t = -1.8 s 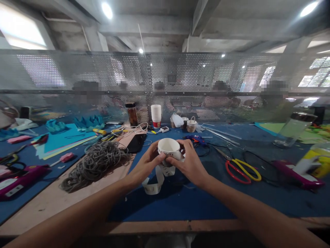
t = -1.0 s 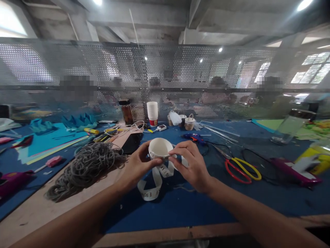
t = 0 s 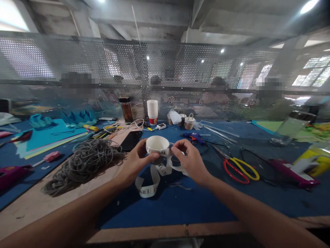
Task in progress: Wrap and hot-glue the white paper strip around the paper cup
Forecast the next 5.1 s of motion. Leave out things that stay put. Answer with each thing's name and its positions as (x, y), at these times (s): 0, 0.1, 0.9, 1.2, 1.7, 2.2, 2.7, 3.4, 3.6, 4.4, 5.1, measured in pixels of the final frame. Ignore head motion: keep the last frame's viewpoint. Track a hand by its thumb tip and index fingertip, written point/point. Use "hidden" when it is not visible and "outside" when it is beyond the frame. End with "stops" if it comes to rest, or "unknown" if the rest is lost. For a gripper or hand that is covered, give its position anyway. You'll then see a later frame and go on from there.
right hand: (174, 148)/(175, 149) (174, 146)/(175, 148) (177, 145)/(177, 145) (176, 145)/(177, 144) (170, 150)/(169, 148) (167, 158)/(170, 154) (168, 158)/(169, 156) (165, 162)/(162, 155) (165, 163)/(161, 155) (176, 145)/(174, 142) (199, 137)/(199, 135)

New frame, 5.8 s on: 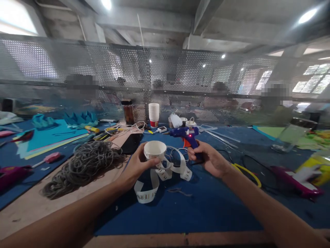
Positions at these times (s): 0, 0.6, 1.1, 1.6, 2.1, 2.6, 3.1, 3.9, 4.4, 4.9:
paper cup with gray wrapping: (155, 153) (152, 150) stops
blue hot glue gun: (187, 136) (189, 143) (188, 150) (187, 152) (187, 152) (187, 151) (187, 149) (188, 146) stops
left hand: (160, 159)/(156, 145) (157, 157)/(152, 142) (156, 155)/(149, 139) stops
right hand: (193, 149)/(193, 149) (184, 154)/(187, 160) (180, 159)/(183, 163) (180, 160)/(181, 162) (180, 160)/(182, 163) (180, 159)/(187, 166) (181, 156)/(191, 167) (182, 153)/(193, 166) (183, 151)/(192, 162) (184, 151)/(193, 162)

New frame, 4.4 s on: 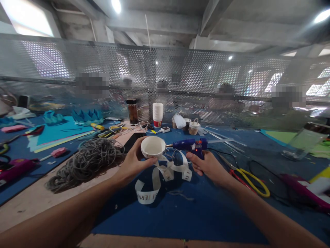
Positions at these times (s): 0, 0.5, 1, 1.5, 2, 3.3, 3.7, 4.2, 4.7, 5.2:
right hand: (186, 153)/(195, 165) (187, 152)/(196, 164) (187, 152)/(197, 165) (187, 152)/(196, 165) (188, 152)/(197, 166) (187, 152)/(196, 165) (187, 152)/(197, 166) (186, 154)/(198, 170) (184, 155)/(196, 173) (183, 157)/(194, 172)

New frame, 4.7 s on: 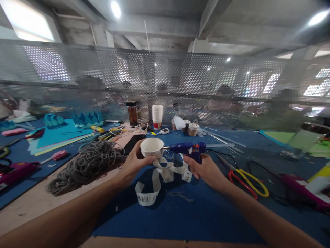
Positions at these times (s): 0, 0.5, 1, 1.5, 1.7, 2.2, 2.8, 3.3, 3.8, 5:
paper cup with gray wrapping: (152, 151) (153, 152) (153, 151) (153, 152) (153, 152) (152, 151) (153, 152) (155, 155) (154, 155) (157, 159)
blue hot glue gun: (189, 149) (188, 151) (189, 149) (188, 151) (188, 151) (190, 147) (211, 132) (205, 144) (208, 149) (208, 149)
left hand: (157, 156)/(154, 142) (157, 156)/(155, 144) (158, 156)/(155, 144) (158, 156)/(155, 144) (158, 157)/(155, 145) (156, 154)/(156, 144) (157, 155)/(155, 145) (159, 158)/(157, 146) (159, 158)/(157, 147) (161, 164)/(160, 149)
right hand: (184, 157)/(196, 174) (182, 158)/(194, 173) (184, 156)/(195, 173) (182, 158)/(193, 173) (183, 158)/(193, 173) (186, 153)/(187, 161) (207, 139)/(206, 137) (208, 150)/(209, 145) (194, 149)/(196, 147) (175, 156)/(175, 157)

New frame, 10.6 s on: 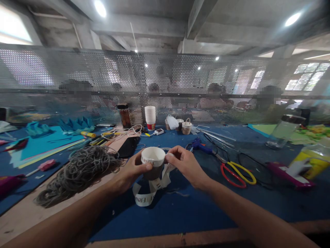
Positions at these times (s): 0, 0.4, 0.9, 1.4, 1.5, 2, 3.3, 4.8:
left hand: (153, 166)/(158, 152) (153, 165)/(160, 153) (154, 166)/(160, 155) (154, 168)/(161, 155) (154, 170)/(161, 155) (154, 166)/(160, 156) (157, 169)/(161, 156) (160, 172)/(159, 160)
right hand: (166, 156)/(168, 156) (166, 156)/(171, 148) (169, 158)/(165, 157) (171, 162)/(166, 161) (172, 162)/(167, 162) (173, 162)/(168, 159) (173, 167)/(165, 163) (164, 168)/(163, 165)

